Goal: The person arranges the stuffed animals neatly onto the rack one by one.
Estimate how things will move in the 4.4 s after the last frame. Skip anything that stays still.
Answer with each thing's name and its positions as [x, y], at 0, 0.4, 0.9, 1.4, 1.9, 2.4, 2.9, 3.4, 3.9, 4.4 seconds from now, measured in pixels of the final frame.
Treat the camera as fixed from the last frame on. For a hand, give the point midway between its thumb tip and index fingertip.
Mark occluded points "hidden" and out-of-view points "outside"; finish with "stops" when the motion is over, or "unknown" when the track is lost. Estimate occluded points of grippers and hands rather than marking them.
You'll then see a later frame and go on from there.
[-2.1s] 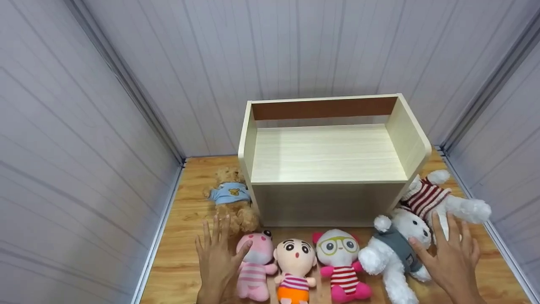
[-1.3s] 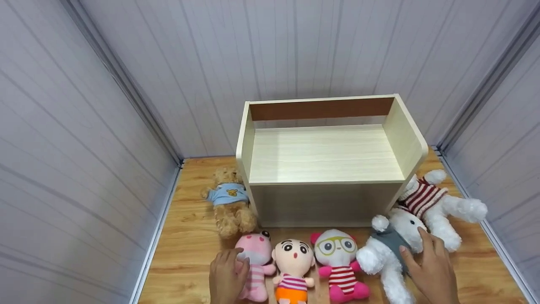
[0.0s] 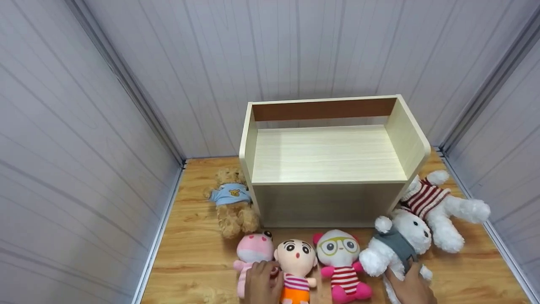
white teddy bear in green shirt: [396, 248] [397, 249] [397, 252] [398, 253] [397, 254] [398, 254] [398, 253] [399, 254] [400, 254] [414, 247]
left hand: [278, 268] [299, 272] [304, 271] [295, 247] [269, 197] [245, 157] [246, 148] stops
right hand: [396, 263] [395, 268] [396, 275] [395, 274] [394, 273] [393, 269] [395, 268] [394, 271] [396, 274] [412, 269]

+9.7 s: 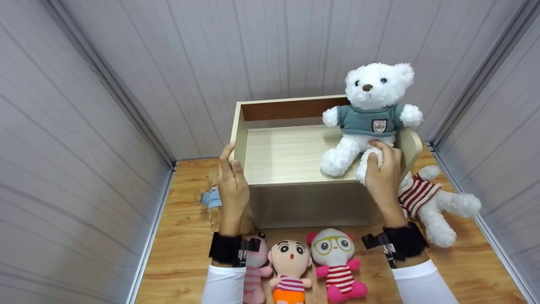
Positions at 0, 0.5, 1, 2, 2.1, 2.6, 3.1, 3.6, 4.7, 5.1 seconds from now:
right hand: [369, 147] [365, 148] [365, 146] [373, 149] [374, 150] [378, 158] [384, 175] [389, 186] [424, 192] [434, 194]

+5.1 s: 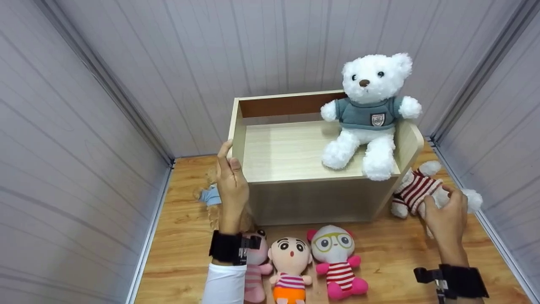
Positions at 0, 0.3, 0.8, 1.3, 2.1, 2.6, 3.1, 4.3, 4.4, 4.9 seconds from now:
white teddy bear in red striped sweater: [418, 191] [418, 191] [418, 191] [419, 191] [423, 196] [425, 197] [426, 197] [429, 202] [428, 202] [426, 205]
right hand: [434, 189] [443, 183] [442, 181] [442, 192] [443, 206] [441, 213] [429, 221] [434, 228] stops

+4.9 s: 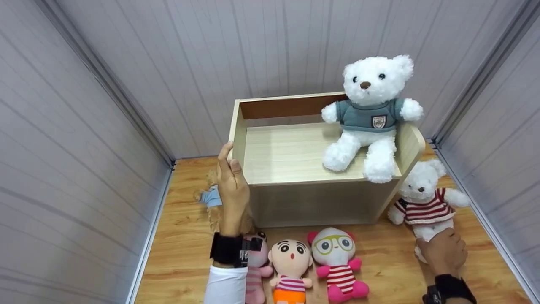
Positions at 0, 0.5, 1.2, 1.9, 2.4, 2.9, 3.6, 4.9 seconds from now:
white teddy bear in red striped sweater: [428, 209] [423, 216] [419, 222] [412, 232] [406, 245] [396, 251] [372, 254] [356, 216]
right hand: [432, 235] [428, 241] [423, 248] [415, 256] [401, 272] [390, 280] [374, 280] [362, 244]

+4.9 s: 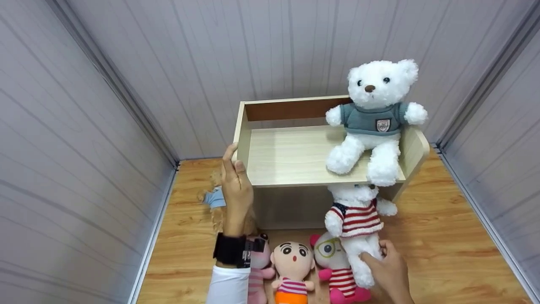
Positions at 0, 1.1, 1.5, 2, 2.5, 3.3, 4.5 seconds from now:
white teddy bear in red striped sweater: [359, 220] [358, 195] [356, 193] [352, 192] [351, 192] [349, 194] [346, 195]
right hand: [365, 248] [361, 218] [358, 212] [354, 207] [352, 205] [354, 201] [355, 200]

